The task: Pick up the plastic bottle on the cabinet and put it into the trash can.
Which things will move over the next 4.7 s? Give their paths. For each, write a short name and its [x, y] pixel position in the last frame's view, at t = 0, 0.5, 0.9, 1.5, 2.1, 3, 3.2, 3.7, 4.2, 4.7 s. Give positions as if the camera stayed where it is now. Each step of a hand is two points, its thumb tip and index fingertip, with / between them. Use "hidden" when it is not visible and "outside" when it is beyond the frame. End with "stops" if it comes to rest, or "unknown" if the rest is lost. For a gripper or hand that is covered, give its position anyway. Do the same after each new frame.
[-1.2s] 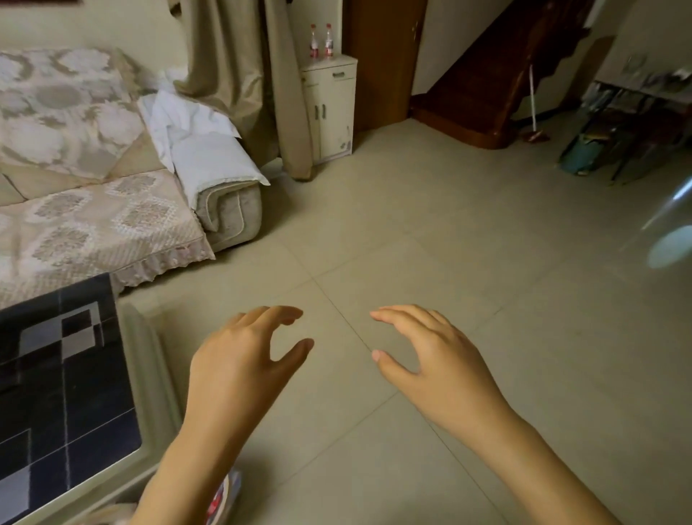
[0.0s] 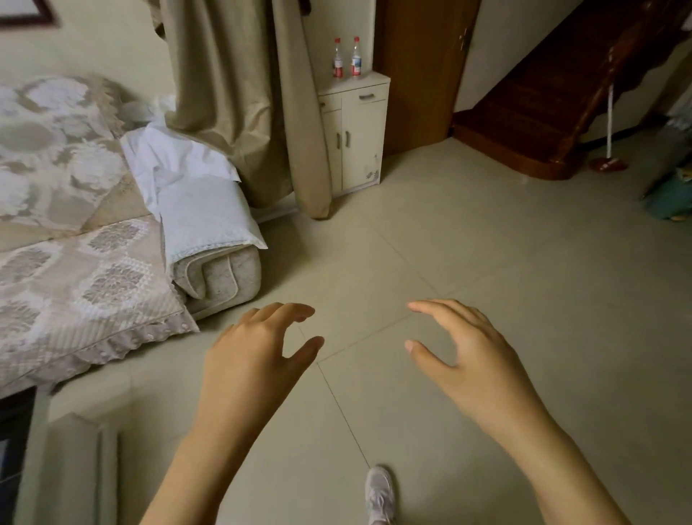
left hand: [324, 342]/[316, 315] [352, 215]/[344, 203] [376, 148]/[369, 141] [416, 105]/[410, 102] [401, 83]/[395, 81] [380, 56]/[375, 56] [373, 55]/[366, 54] [350, 42]/[341, 36] [345, 45]/[339, 41] [349, 41]/[343, 35]
right hand: [410, 344]/[406, 308] [419, 212]/[416, 193] [424, 141]/[421, 134] [453, 97]/[449, 93] [432, 68]/[427, 65] [400, 46]/[395, 41] [392, 42]/[388, 40] [368, 36]/[365, 31] [356, 41]/[350, 36] [362, 40]/[358, 36]

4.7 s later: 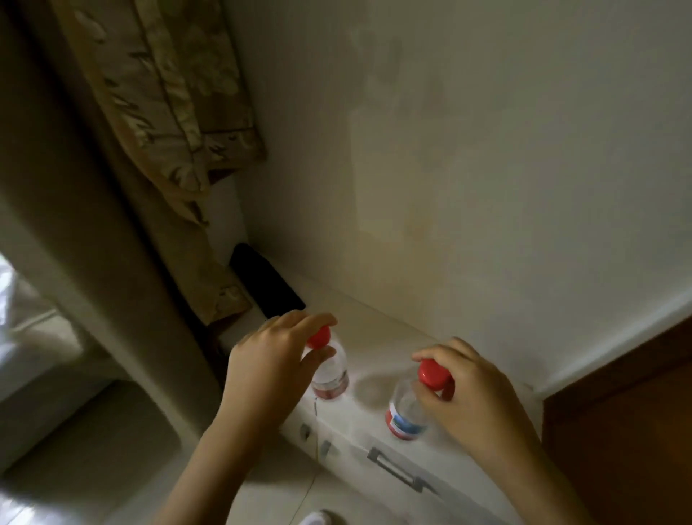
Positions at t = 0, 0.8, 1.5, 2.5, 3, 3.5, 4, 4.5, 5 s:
clear plastic bottle with red cap and red-white label: [327, 364] outside hidden hidden hidden hidden hidden hidden outside
clear plastic bottle with red cap and blue picture label: [415, 404] outside hidden hidden hidden hidden hidden hidden outside
left hand: [331, 361]/[332, 324] outside unknown
right hand: [412, 396]/[409, 367] outside unknown

